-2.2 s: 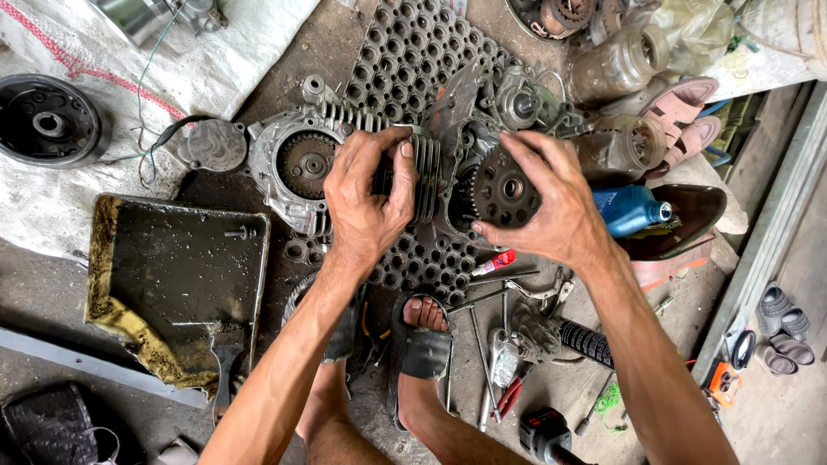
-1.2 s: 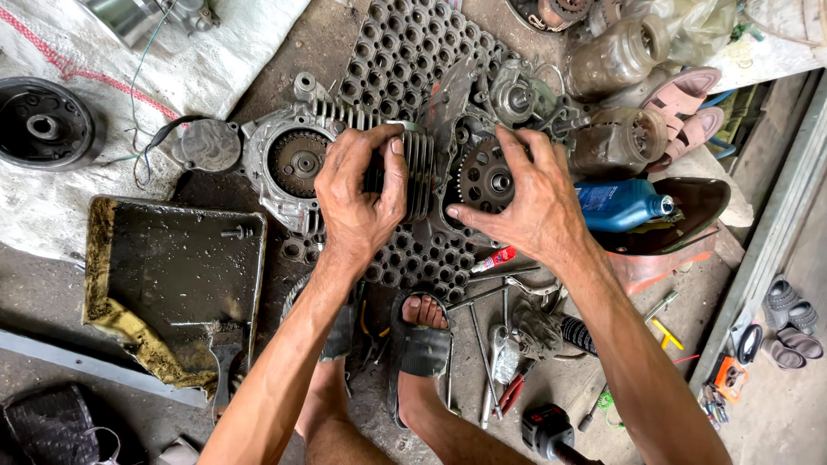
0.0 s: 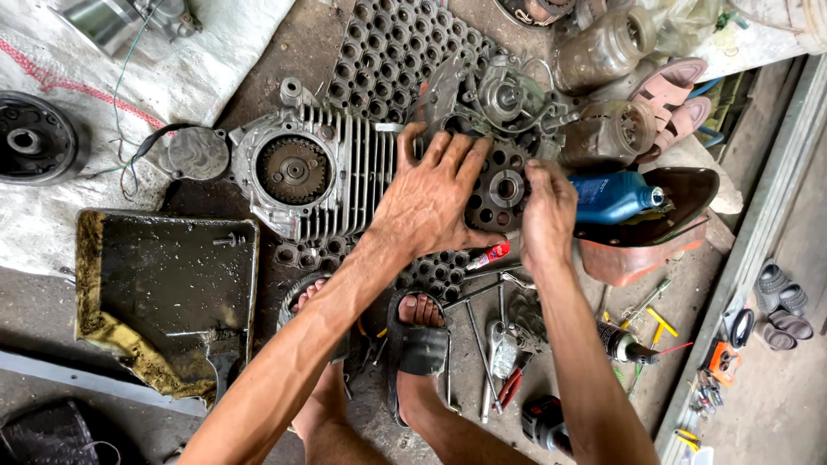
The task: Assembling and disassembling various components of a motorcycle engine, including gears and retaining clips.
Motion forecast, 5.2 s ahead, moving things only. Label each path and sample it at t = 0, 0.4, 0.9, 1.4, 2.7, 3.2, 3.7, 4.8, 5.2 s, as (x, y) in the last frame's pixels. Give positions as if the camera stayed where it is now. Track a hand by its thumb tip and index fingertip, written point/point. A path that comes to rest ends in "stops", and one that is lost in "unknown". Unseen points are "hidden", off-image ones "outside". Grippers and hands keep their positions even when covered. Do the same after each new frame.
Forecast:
large perforated steel gear: (500, 189) (491, 182) (489, 181) (484, 179) (475, 183) stops
left hand: (498, 248)/(488, 141) (488, 236)/(477, 138) (471, 208)/(472, 140) (481, 224)/(467, 127) (398, 142)/(398, 101) (397, 146)/(398, 101) (404, 150)/(406, 105) stops
right hand: (536, 164)/(525, 159) (515, 161)/(513, 153) (482, 195)/(507, 165) (470, 196)/(497, 168) (469, 195)/(486, 167) (468, 198)/(486, 165) (469, 206)/(477, 161) (472, 211)/(474, 170) (461, 183)/(497, 183)

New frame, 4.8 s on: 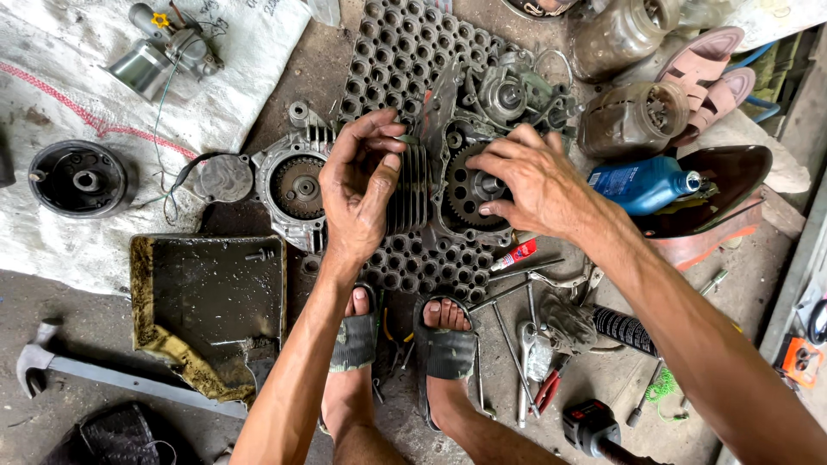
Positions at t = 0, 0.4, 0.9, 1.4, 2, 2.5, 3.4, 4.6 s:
left hand: (391, 157)/(391, 114) (391, 159)/(390, 116) (380, 156)/(374, 120) (384, 156)/(381, 121) (382, 153)/(380, 110) (368, 163)/(367, 126) (259, 269)/(237, 244) (467, 208)/(472, 189)
right hand: (479, 209)/(478, 169) (464, 183)/(504, 179) (497, 221)/(473, 167) (489, 214)/(472, 160) (486, 208)/(484, 167) (476, 204)/(500, 169) (514, 212)/(496, 161) (517, 207)/(520, 174)

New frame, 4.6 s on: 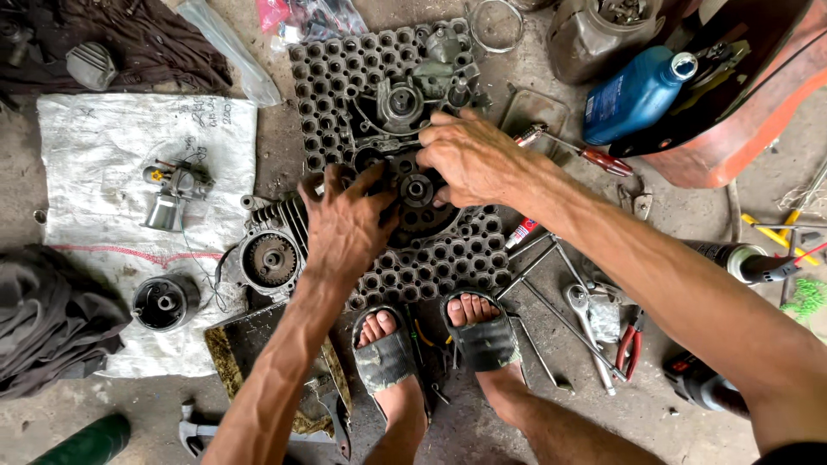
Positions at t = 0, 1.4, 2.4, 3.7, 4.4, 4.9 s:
left hand: (393, 224)/(391, 205) (321, 227)/(309, 207) (324, 229)/(331, 236) (595, 453)/(565, 423) (453, 389)/(463, 363) (616, 352)/(631, 354)
right hand: (439, 203)/(432, 170) (606, 260)/(612, 267) (614, 287)/(611, 300) outside (674, 420)/(679, 430) (668, 416)/(670, 413)

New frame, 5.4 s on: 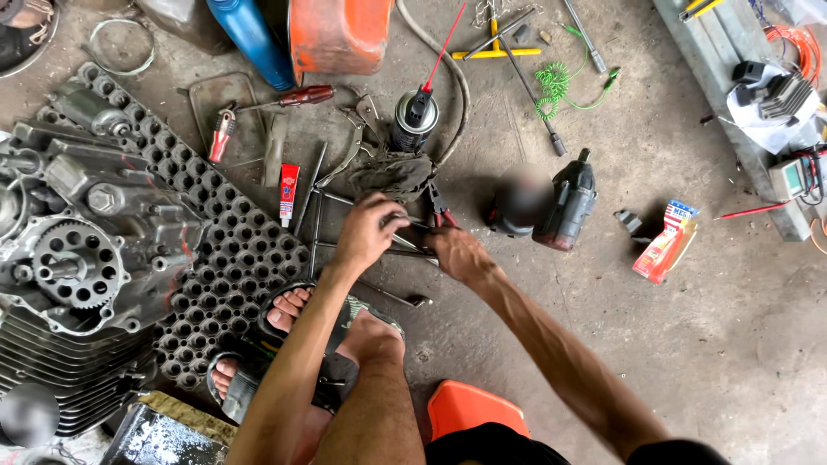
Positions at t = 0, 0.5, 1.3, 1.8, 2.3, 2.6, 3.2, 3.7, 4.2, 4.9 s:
small clear plastic bag of metal parts: (392, 220) (356, 252) (349, 288) (331, 305) (284, 315) (220, 332) (230, 334) (295, 324) (283, 309) (286, 296)
small metal roller: hidden hidden (399, 269) (394, 270) (400, 280) (388, 288) (375, 302) (295, 328) hidden hidden
left hand: (407, 225)/(404, 220) (331, 217)/(362, 216) (390, 290)/(362, 263) (376, 306)/(347, 275) (269, 350)/(297, 285) (108, 376)/(228, 300) (125, 374)/(248, 303) (342, 343)/(312, 296) (331, 359)/(238, 266) (230, 393)/(234, 346)
right hand: (445, 251)/(437, 252) (422, 252)/(419, 249) (404, 273)/(399, 263) (424, 253)/(377, 259) (396, 290)/(382, 273) (390, 294)/(372, 278) (381, 313)/(358, 291) (277, 356)/(243, 333) (298, 315)/(281, 296) (289, 270)/(283, 235)

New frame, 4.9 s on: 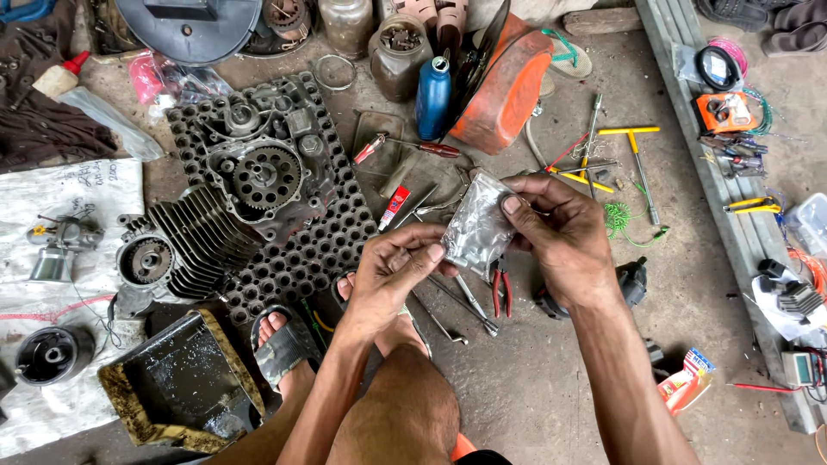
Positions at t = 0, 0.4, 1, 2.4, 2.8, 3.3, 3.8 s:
small clear plastic bag of metal parts: (479, 225) (477, 211) (467, 211) (358, 255) (367, 255) (382, 258) (404, 251)
left hand: (441, 256)/(449, 233) (438, 250)/(443, 226) (450, 253)/(449, 239) (351, 395)/(358, 308) (339, 447)/(363, 294) (330, 433)/(355, 310) (318, 413)/(334, 299)
right hand: (508, 202)/(505, 186) (476, 241)/(472, 217) (479, 242)/(469, 229) (373, 366)/(360, 304) (381, 354)/(370, 303) (364, 367)/(360, 296) (342, 371)/(358, 314)

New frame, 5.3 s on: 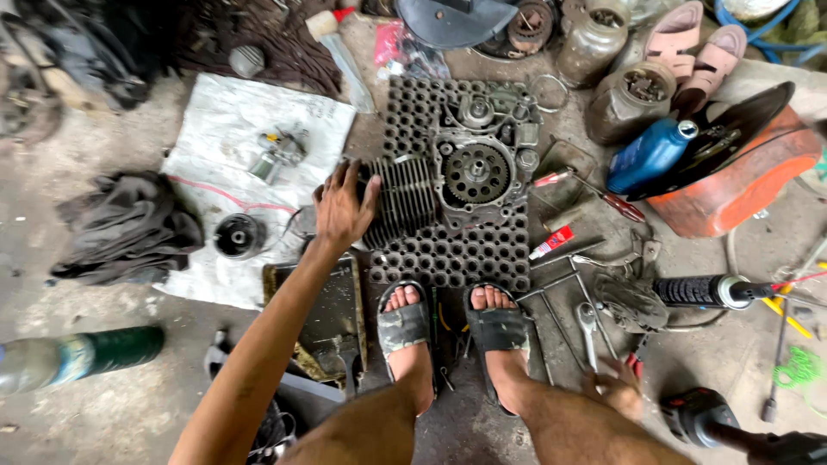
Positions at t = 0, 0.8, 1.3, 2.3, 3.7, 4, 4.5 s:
small clear plastic bag of metal parts: (597, 384) (598, 407) stops
piece of brown sandpaper: (562, 217) (562, 217) (577, 211) (508, 281) (468, 268) (487, 266) (493, 265)
left hand: (375, 178)/(357, 161) (383, 177)/(371, 160) (391, 180)/(376, 160) (495, 259)/(490, 237) (468, 244)/(469, 250) (488, 248)/(490, 255) (484, 245)/(488, 251)
right hand: (478, 304)/(476, 300) (470, 313)/(469, 294) (493, 315)/(496, 302) (523, 255)/(521, 266) (541, 270)/(551, 242) (493, 266)/(499, 246) (505, 267)/(501, 250)

